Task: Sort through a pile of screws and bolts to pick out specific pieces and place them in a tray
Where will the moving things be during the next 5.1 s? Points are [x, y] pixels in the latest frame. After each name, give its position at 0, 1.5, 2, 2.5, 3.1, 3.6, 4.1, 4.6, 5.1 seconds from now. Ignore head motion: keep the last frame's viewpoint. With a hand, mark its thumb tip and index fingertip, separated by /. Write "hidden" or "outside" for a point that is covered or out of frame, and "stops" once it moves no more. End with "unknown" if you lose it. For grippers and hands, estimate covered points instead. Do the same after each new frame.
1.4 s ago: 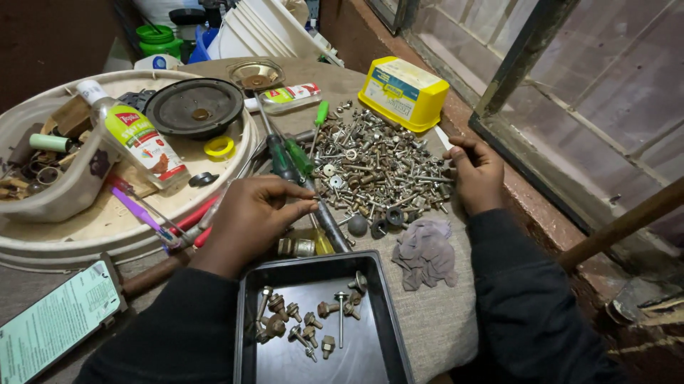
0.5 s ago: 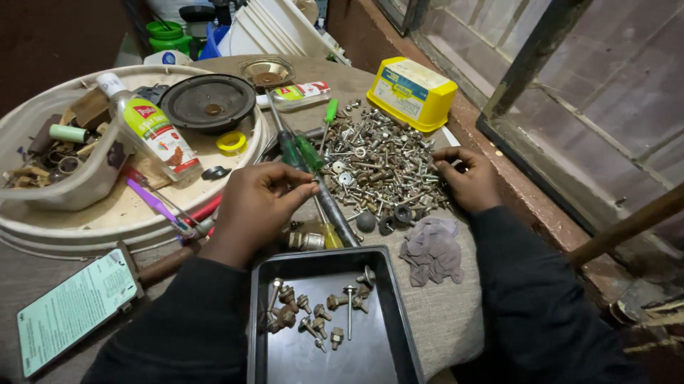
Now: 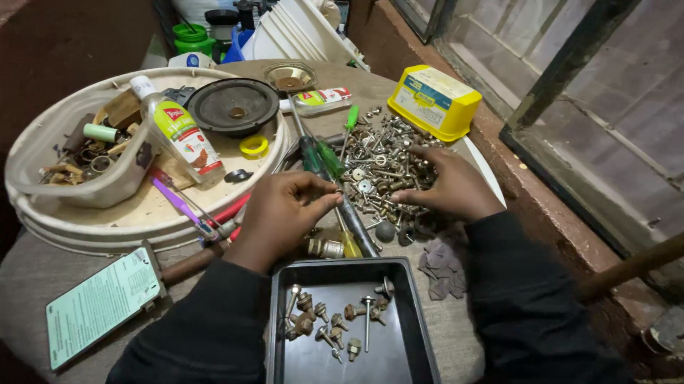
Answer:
short rusty hex bolt: hidden hidden hidden hidden [381, 157] [349, 257] [358, 290] stops
right hand: [395, 197]/[409, 151] [392, 171]/[397, 158] [396, 164]/[398, 158] [388, 176]/[388, 171] [378, 166]/[376, 140] [346, 264]/[341, 257] [374, 128]/[375, 119] [367, 155]/[368, 150] [376, 154]/[377, 146]

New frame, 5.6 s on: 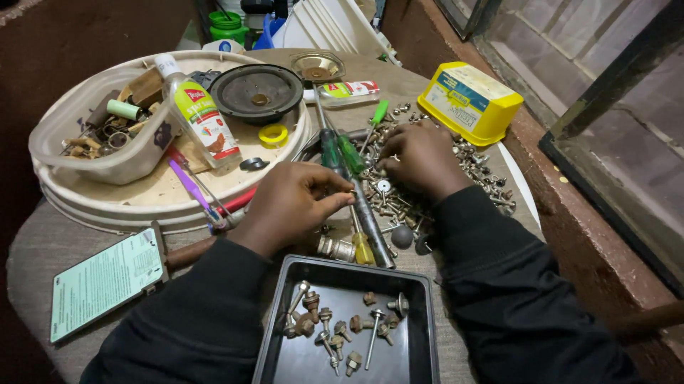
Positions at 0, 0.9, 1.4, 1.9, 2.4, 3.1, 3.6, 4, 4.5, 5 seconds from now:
small metal bolt: [354, 192] [355, 191] [355, 192] [356, 194] [361, 185] [357, 172] [352, 166] [351, 163] [351, 164] [369, 172]
silver flanged nut: hidden hidden hidden hidden hidden [368, 158] [359, 165] [357, 163] [356, 164] [315, 177]
left hand: [350, 200]/[353, 190] [353, 200]/[353, 188] [352, 201]/[354, 189] [354, 202]/[356, 191] [360, 192]/[362, 177] [359, 177]/[359, 162] [353, 170]/[353, 156] [350, 167]/[352, 156] [352, 167]/[356, 158] [314, 176]/[332, 143]
right hand: [382, 163]/[384, 159] [408, 165]/[413, 157] [413, 162]/[415, 157] [410, 171]/[406, 162] [400, 182]/[405, 173] [378, 155]/[370, 145] [362, 173]/[358, 151] [361, 173]/[361, 151] [357, 172]/[356, 153] [374, 184]/[373, 170]

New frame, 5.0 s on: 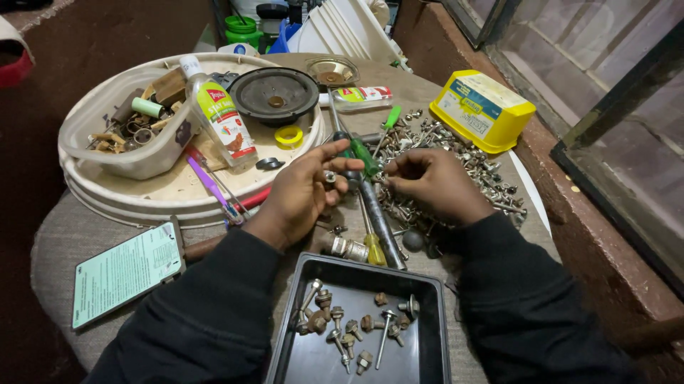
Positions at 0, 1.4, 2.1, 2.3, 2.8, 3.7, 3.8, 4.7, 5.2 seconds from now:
small metal bolt: [383, 174] [381, 162] [378, 166] [376, 165] [372, 165] [366, 164] [366, 165] [368, 172] [377, 176]
silver flanged nut: [330, 177] [370, 170] [371, 168] [372, 166] [366, 166] [364, 165] [364, 166] [365, 172] [373, 176]
left hand: [329, 175]/[348, 144] [366, 178]/[370, 160] [364, 174]/[365, 161] [367, 175]/[364, 163] [362, 166]/[358, 130] [361, 166]/[342, 161] [357, 166]/[341, 162] [356, 171]/[348, 189] [369, 184]/[355, 197]
right hand: [387, 186]/[387, 172] [387, 164]/[385, 144] [381, 177]/[381, 155] [380, 173]/[380, 155] [372, 174]/[373, 159] [367, 165]/[372, 171] [363, 171]/[374, 174] [376, 169]/[362, 169] [382, 178]/[364, 167]

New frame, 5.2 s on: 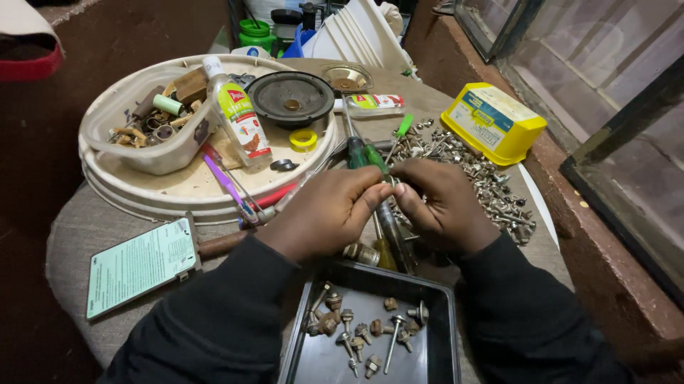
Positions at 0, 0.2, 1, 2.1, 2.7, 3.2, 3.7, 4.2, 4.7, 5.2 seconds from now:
silver flanged nut: [391, 181] [392, 185] [391, 181] [391, 183] [396, 177] [394, 187] [405, 188] [400, 183] [394, 182] [394, 183]
left hand: [388, 188]/[372, 201] [387, 185]/[384, 200] [388, 181]/[381, 198] [384, 175]/[381, 198] [391, 182]/[384, 196] [384, 178]/[380, 207] [396, 181]/[390, 208] [398, 187]/[380, 197] [390, 182]/[390, 193] [390, 191]/[396, 173]
right hand: [399, 184]/[381, 172] [402, 185]/[393, 195] [406, 166]/[411, 212] [397, 183]/[392, 195] [401, 178]/[396, 199] [394, 195]/[391, 185] [409, 189]/[397, 186] [409, 172]/[410, 203] [412, 162]/[404, 197] [383, 204]/[397, 173]

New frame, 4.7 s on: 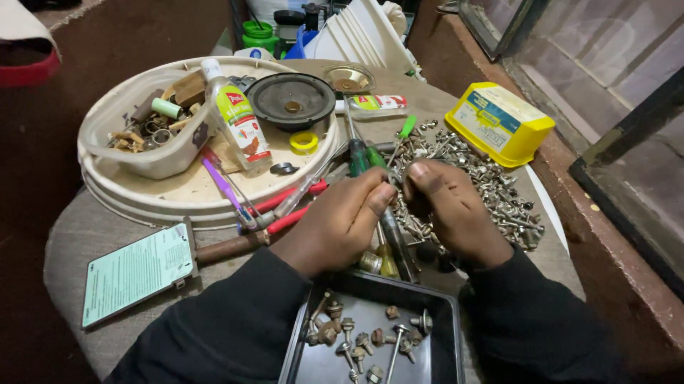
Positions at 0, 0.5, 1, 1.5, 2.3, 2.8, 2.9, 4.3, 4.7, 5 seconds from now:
small metal bolt: hidden [395, 187] [392, 180] [390, 174] [383, 170] [393, 182] [390, 181] hidden hidden hidden
silver flanged nut: [394, 188] [394, 188] [388, 182] [386, 173] [381, 170] [389, 181] stops
left hand: [390, 189]/[391, 199] [390, 198]/[396, 179] [380, 184]/[390, 167] [379, 173]/[380, 162] [380, 177]/[378, 165] [388, 190]/[390, 167] [387, 191]/[391, 169] [391, 189]/[380, 192] [394, 185]/[376, 191] [386, 175]/[374, 191]
right hand: [413, 167]/[405, 203] [383, 211]/[398, 178] [382, 193]/[381, 169] [386, 184]/[386, 162] [384, 179]/[379, 163] [388, 192]/[389, 182] [390, 187]/[389, 179] [400, 170]/[399, 211] [399, 166]/[395, 203] [394, 163]/[389, 197]

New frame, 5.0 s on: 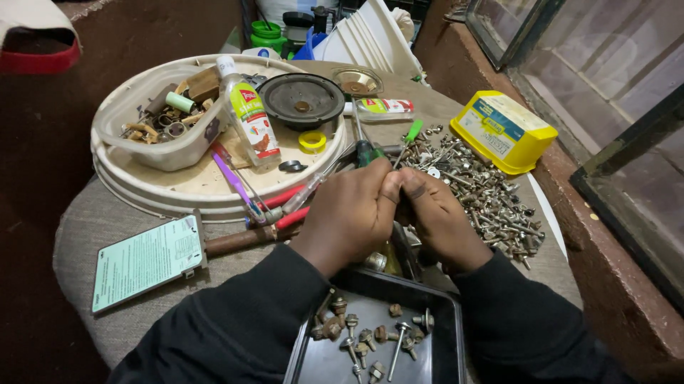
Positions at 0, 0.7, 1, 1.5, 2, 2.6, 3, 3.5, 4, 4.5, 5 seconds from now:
silver flanged nut: [396, 182] [392, 183] [388, 184] hidden hidden hidden [381, 188] [382, 181] [394, 187] [396, 192] [391, 188]
left hand: [398, 175]/[383, 190] [388, 181]/[384, 184] [384, 195]/[378, 184] [382, 211]/[383, 204] [374, 201]/[380, 197] [353, 186]/[360, 181] [369, 192]/[389, 166] [387, 185]/[394, 156] [393, 195]/[380, 192] [394, 202]/[380, 200] [395, 195]/[375, 193]
right hand: [404, 165]/[398, 197] [401, 179]/[390, 195] [406, 177]/[398, 170] [441, 159]/[441, 157] [440, 161]/[443, 157] [367, 228]/[365, 214] [381, 196]/[383, 178] [393, 183]/[388, 183] [402, 182]/[394, 194] [404, 184]/[405, 220] [396, 180]/[391, 206]

